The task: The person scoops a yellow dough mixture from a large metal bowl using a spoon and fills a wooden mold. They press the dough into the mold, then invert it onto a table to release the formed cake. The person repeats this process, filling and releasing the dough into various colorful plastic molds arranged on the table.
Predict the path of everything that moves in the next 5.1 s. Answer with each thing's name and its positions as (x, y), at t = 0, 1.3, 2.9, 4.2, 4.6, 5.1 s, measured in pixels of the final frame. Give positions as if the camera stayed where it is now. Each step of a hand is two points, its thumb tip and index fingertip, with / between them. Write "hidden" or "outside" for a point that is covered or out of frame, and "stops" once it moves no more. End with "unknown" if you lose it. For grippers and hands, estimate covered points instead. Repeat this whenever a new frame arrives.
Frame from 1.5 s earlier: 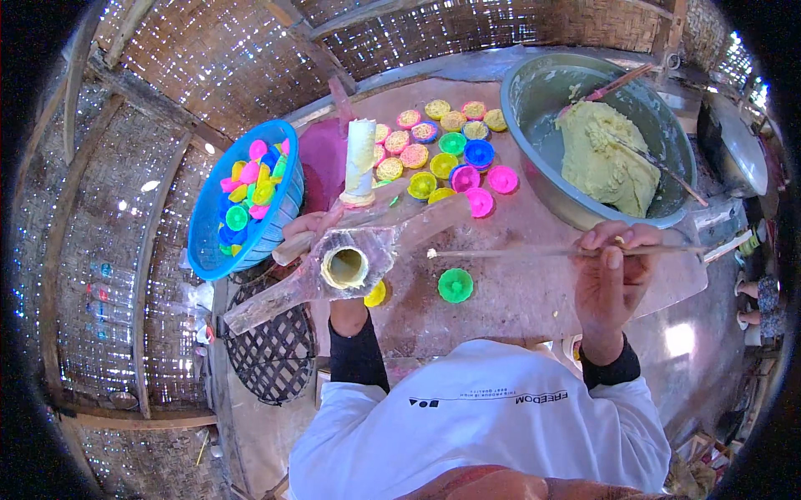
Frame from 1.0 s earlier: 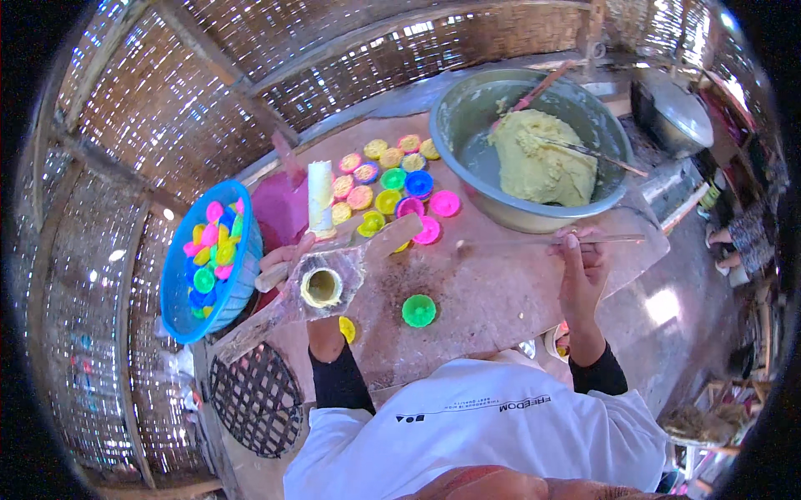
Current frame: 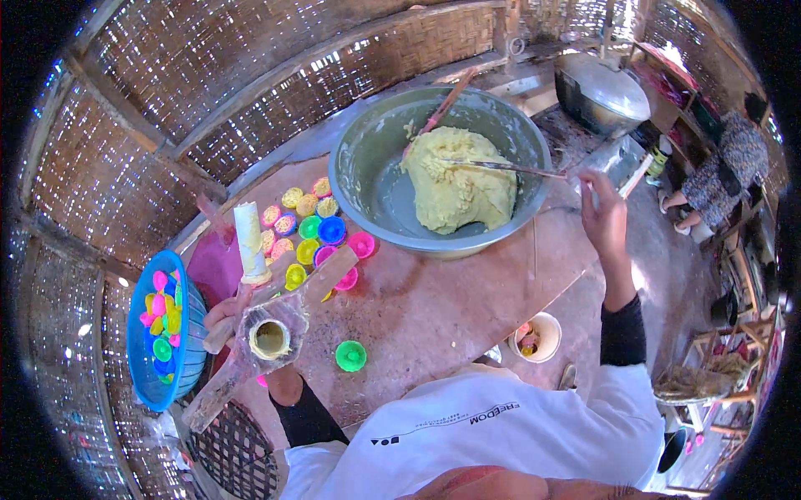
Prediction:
wooden dough press barrel with handles: (269, 339) (299, 289) (206, 297) (322, 374) (353, 369) (311, 341)
wooden press plunger with white piston: (257, 286) (264, 266) (188, 275) (350, 346) (359, 352) (327, 304)
flat dough spatula with wooden handle: (503, 166) (486, 187) (410, 265) (485, 195) stops
left hand: (252, 293)/(235, 291) (297, 278)/(260, 275) (223, 290)/(196, 288) (348, 384)/(328, 360) (374, 374)/(347, 344) (249, 351)/(255, 302)
right hand: (575, 191)/(575, 178) (536, 174)/(525, 164) (426, 280)/(414, 263) (359, 387)/(332, 299) (369, 391)/(344, 317) (351, 330)/(367, 338)

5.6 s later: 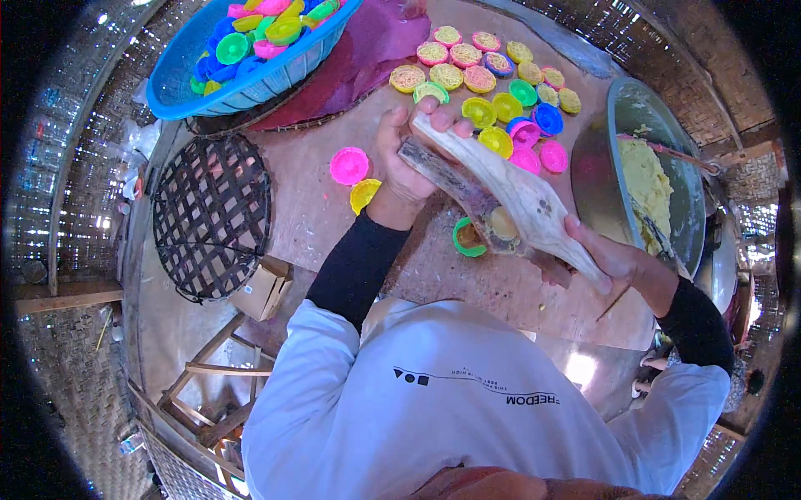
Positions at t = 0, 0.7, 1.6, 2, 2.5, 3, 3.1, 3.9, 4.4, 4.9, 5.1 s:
wooden dough press barrel with handles: (493, 222) (486, 231) (481, 233) (477, 226) (500, 222) (516, 187) (472, 194) (338, 181) (329, 172) (319, 172) (308, 173)
wooden press plunger with white piston: (533, 207) (520, 216) (516, 220) (516, 219) (541, 226) (557, 195) (520, 197) (338, 134) (327, 127) (317, 129) (301, 132)
left hand: (393, 107)/(420, 110) (394, 121)/(409, 134) (388, 121)/(405, 137) (383, 106)/(411, 112) (470, 206)/(477, 201) (444, 231)/(454, 189) (475, 216)/(473, 157) (378, 168)/(356, 140) (370, 167)/(345, 137) (360, 168)/(336, 138) (348, 165)/(322, 139)
right hand: (574, 210)/(532, 252) (560, 222)/(540, 269) (549, 233)/(561, 274) (550, 232)/(557, 275) (577, 246)/(549, 272) (587, 227)/(547, 249) (557, 226)/(522, 244) (477, 221)/(464, 211) (492, 226)/(480, 189) (493, 244)/(483, 195) (476, 257)/(474, 192)

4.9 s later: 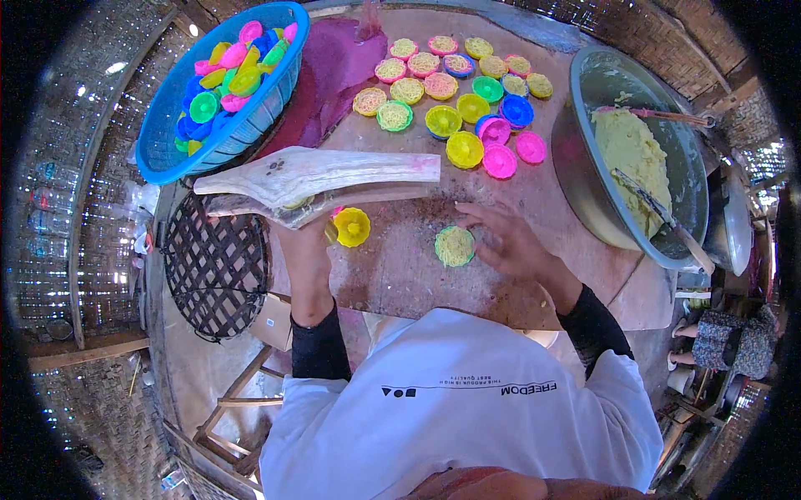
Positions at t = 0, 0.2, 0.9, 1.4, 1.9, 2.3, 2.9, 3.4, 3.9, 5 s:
wooden dough press barrel with handles: (295, 212) (286, 215) (248, 251) (286, 230) (362, 264) (461, 227) (445, 247) (452, 241) (444, 246) hidden
wooden press plunger with white piston: (285, 174) (273, 179) (235, 220) (272, 194) (373, 233) (509, 205) (477, 229) (487, 228) (483, 233) (466, 210)
green plastic cake mold: (454, 246) (454, 247) (363, 136) (365, 129) stops
yellow plastic cake mold: (464, 150) (464, 150) (464, 150) (459, 149) (454, 242) (451, 254) stops
left hand: (331, 202)/(306, 177) (321, 201)/(293, 180) (276, 229)/(240, 218) (317, 214)/(295, 195) (396, 254)/(369, 224) (392, 172)/(405, 117) (332, 156)/(347, 186) (351, 161)/(359, 190) (317, 162)/(358, 155) (466, 225)/(458, 172)
right hand: (478, 250)/(458, 204) (464, 265)/(449, 203) (380, 149)/(367, 96) (457, 171)/(456, 121) (458, 250)/(451, 206) (549, 259)/(518, 260) (504, 228)/(522, 267) (512, 229)/(545, 269) (510, 235)/(542, 262) (513, 234)/(512, 206)

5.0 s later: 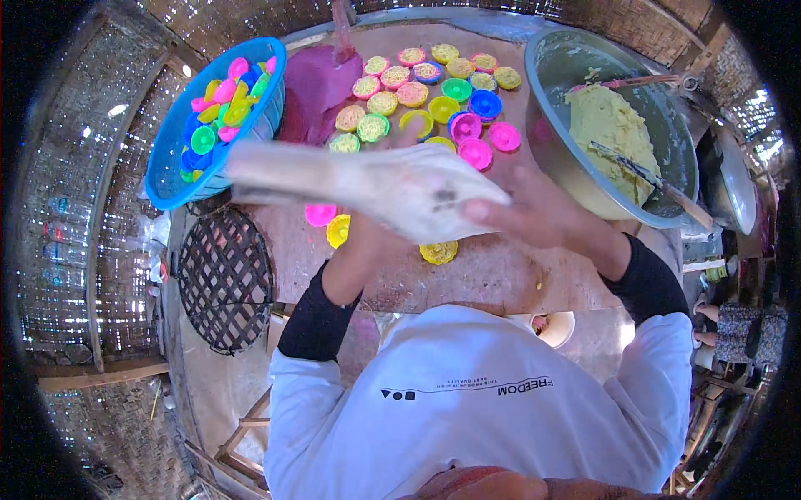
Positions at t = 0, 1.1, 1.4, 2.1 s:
wooden dough press barrel with handles: hidden (494, 215) (308, 139) (330, 233)
wooden press plunger with white piston: (432, 195) (667, 130) (518, 37) (393, 94)
flat dough spatula with wooden handle: (653, 180) (653, 180) (647, 171) (627, 86)
left hand: (438, 210)/(422, 163) (556, 209)/(558, 150) (446, 43)/(374, 19) (366, 149)/(289, 135)
right hand: (470, 205)/(478, 186) (741, 135)/(733, 130) (648, 170)/(656, 144) (642, 107)/(633, 97)

